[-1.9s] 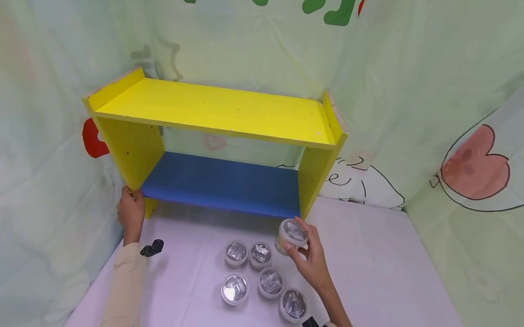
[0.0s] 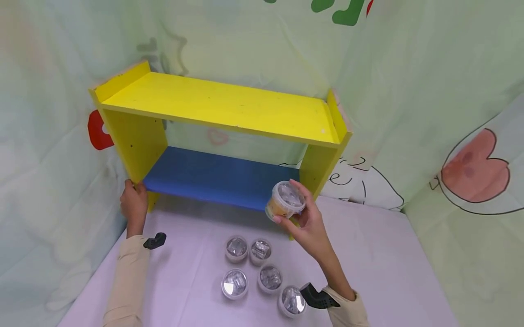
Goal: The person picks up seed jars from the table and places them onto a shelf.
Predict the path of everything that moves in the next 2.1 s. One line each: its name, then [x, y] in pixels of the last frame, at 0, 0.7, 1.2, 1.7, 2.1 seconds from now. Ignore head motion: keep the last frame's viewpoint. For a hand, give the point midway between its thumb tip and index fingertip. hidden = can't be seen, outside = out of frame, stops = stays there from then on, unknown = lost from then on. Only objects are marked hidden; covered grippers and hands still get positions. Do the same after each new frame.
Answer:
clear seed jar with yellow label: [285, 202] [278, 157] [264, 125] [232, 109] [214, 97]
right hand: [295, 201] [288, 157] [274, 126] [244, 109] [225, 98]

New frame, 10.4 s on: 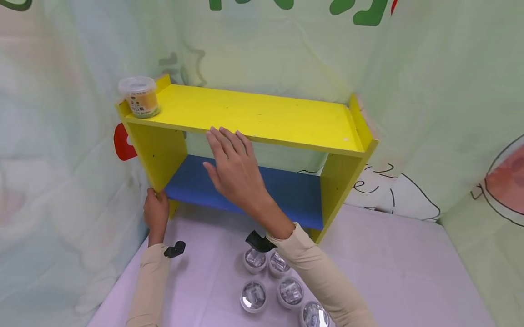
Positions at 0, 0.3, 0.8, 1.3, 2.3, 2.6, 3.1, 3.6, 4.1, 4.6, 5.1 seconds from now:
right hand: [219, 148] [226, 156] [245, 178] [256, 207] [284, 261] [285, 262] [287, 263] [287, 262] [286, 259] stops

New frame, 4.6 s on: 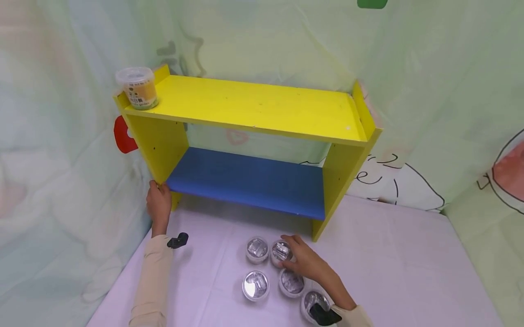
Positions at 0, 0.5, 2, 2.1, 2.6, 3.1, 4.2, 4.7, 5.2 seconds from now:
clear seed jar with yellow label: [282, 253] [282, 253] [285, 250] [286, 249] [290, 246] [289, 246] [288, 236] stops
right hand: [293, 249] [292, 249] [293, 244] [293, 243] [296, 239] [296, 238] [300, 229] stops

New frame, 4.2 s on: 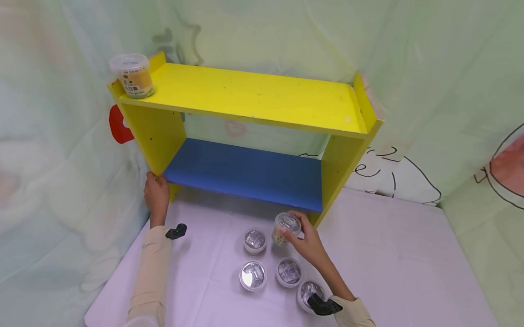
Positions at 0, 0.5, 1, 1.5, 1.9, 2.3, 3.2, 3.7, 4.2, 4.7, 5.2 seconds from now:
clear seed jar with yellow label: [286, 229] [286, 229] [285, 229] [284, 228] [284, 231] [283, 231] [271, 245] [272, 236] [279, 230] [282, 228] [286, 224]
right hand: [298, 222] [298, 221] [296, 221] [296, 220] [294, 222] [293, 223] [279, 239] [278, 231] [286, 224] [291, 223] [297, 218]

